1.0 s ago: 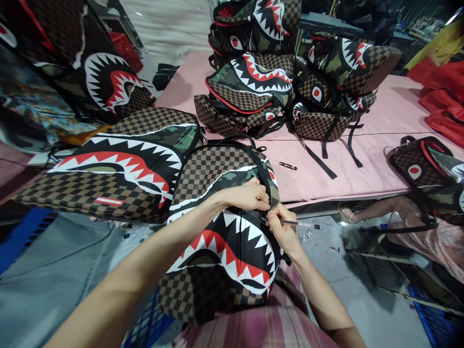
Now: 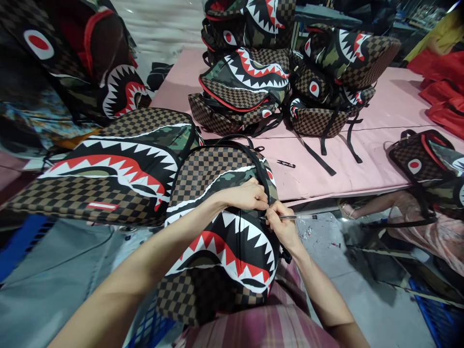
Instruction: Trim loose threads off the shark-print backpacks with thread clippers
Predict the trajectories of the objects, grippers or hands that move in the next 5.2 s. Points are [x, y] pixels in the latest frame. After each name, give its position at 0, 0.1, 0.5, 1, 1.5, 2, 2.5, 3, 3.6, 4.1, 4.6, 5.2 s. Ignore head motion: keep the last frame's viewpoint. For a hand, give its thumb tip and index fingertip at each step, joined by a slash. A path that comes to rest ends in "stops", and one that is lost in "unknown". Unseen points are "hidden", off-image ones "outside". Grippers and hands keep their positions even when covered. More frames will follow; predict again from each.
shark-print checkered backpack: [218, 232] [218, 232] [219, 232] [218, 231] [230, 223] [234, 204] [229, 209] [260, 224] [264, 232] stops
thin pen: [290, 217] [293, 215] [292, 213] [292, 212] [320, 197] hidden hidden hidden hidden hidden hidden hidden
black thread clippers: [286, 163] [286, 163] [286, 163] [286, 163] [286, 163] [286, 163] [286, 163] [323, 179] [306, 190] [307, 191] [305, 190] [305, 186]
left hand: [268, 207]/[253, 210] [269, 207]/[254, 210] [270, 207]/[256, 211] [268, 205]/[255, 209] [223, 170]/[226, 164] [191, 194]/[191, 190] [187, 195]/[190, 206] [218, 211]/[219, 215] [217, 218]/[221, 217] stops
right hand: [269, 209]/[271, 219] [271, 208]/[272, 219] [270, 207]/[271, 218] [269, 208]/[271, 219] [302, 191]/[304, 187] [220, 133]/[220, 132] [262, 143]/[261, 141] [321, 177]/[317, 180] [302, 195]/[304, 190] [303, 191]/[302, 191] [302, 190]/[300, 188] [302, 187]/[301, 186]

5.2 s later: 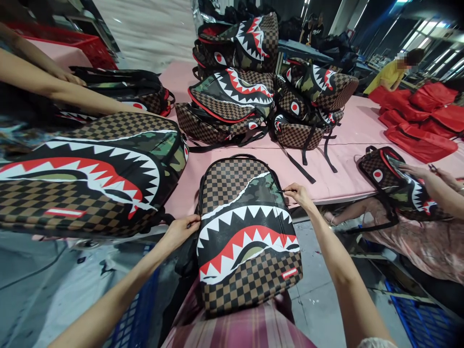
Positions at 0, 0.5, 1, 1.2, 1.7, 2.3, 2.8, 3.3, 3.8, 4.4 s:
shark-print checkered backpack: [247, 235] [247, 230] [240, 235] [240, 233] [207, 264] [212, 271] [220, 248] [209, 239] [204, 240] [209, 238]
black thread clippers: [288, 192] [289, 206] [260, 257] [258, 255] [309, 238] [249, 277] [263, 305] [243, 344] [234, 267] [236, 264]
left hand: [201, 223]/[202, 224] [194, 215]/[197, 216] [192, 196]/[199, 201] [197, 225]/[198, 225] [241, 210]/[228, 215] [225, 229]/[231, 216] [208, 286]/[201, 279] [177, 307]/[180, 323] [186, 289]/[184, 310] [187, 292]/[185, 311]
right hand: [285, 193]/[283, 191] [280, 211]/[278, 205] [244, 265]/[242, 259] [243, 263]/[242, 260] [276, 238]/[258, 220] [228, 289]/[226, 298] [240, 285]/[236, 289] [223, 305]/[222, 311] [214, 288]/[213, 263] [223, 271]/[230, 269]

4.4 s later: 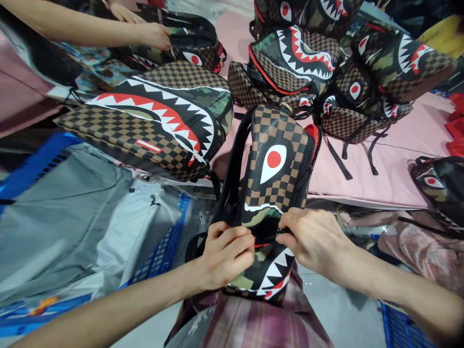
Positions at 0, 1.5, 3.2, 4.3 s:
shark-print checkered backpack: [268, 203] [259, 205] [267, 205] [266, 204]
black thread clippers: [279, 233] [271, 297] [295, 259] [273, 237]
left hand: [249, 242]/[246, 256] [243, 224]/[232, 240] [261, 259]/[258, 257] unknown
right hand: [282, 235]/[287, 236] [278, 262]/[269, 270] [288, 255]/[278, 238] [274, 239]/[278, 240]

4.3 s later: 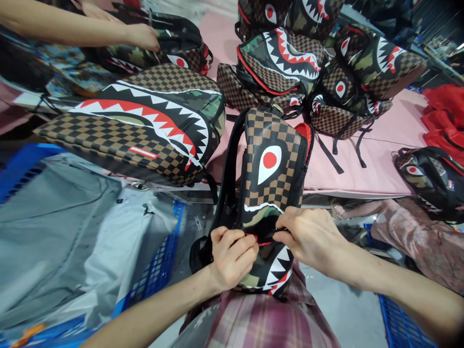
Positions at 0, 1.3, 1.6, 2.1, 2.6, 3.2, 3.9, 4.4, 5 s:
shark-print checkered backpack: [268, 201] [260, 207] [266, 207] [268, 206] [268, 208] [270, 205] [265, 203] stops
black thread clippers: [278, 231] [281, 267] [289, 269] [290, 265] [289, 265] [289, 225] [274, 226] [274, 227] [314, 187]
right hand: [279, 233]/[282, 233] [283, 242]/[277, 250] [287, 240]/[284, 246] [282, 242]/[285, 247] [283, 241]/[285, 247] [292, 229]/[293, 218] [276, 221]/[284, 228] [277, 220]/[284, 227] [303, 192]/[304, 180]

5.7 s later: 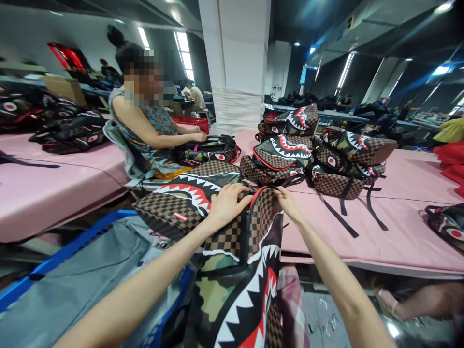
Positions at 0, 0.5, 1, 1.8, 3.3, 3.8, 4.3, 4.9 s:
shark-print checkered backpack: [243, 271] [268, 275] [262, 277] [257, 278] [259, 274] [256, 275] [249, 267] [261, 267]
black thread clippers: hidden hidden [343, 296] hidden hidden [310, 269] [318, 278] [324, 284]
left hand: [248, 194]/[248, 190] [239, 201]/[243, 196] [261, 249]/[258, 250] [254, 258]/[260, 257] [252, 255]/[257, 249] [238, 244]/[226, 231] [208, 188]/[209, 178] [290, 243]/[288, 244]
right hand: [282, 189]/[270, 191] outside [316, 309]/[294, 332] [289, 259]/[283, 268] unknown

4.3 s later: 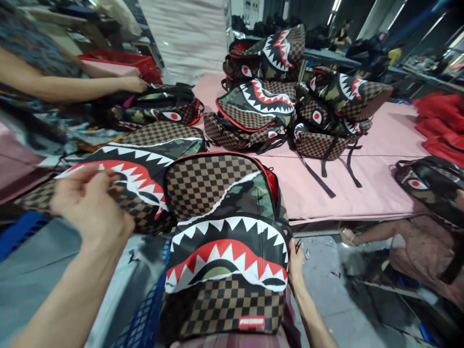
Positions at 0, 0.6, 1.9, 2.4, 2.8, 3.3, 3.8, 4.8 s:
shark-print checkered backpack: [225, 246] [232, 254] [264, 247] [266, 248] [262, 156] [274, 181] [285, 185] [295, 198]
black thread clippers: [297, 246] [303, 259] hidden [322, 248] [354, 173] [351, 184] [357, 176] outside
left hand: [120, 169]/[123, 150] [266, 225]/[263, 228] [229, 222]/[225, 226] unknown
right hand: [291, 238]/[285, 243] [294, 250]/[291, 239] unknown

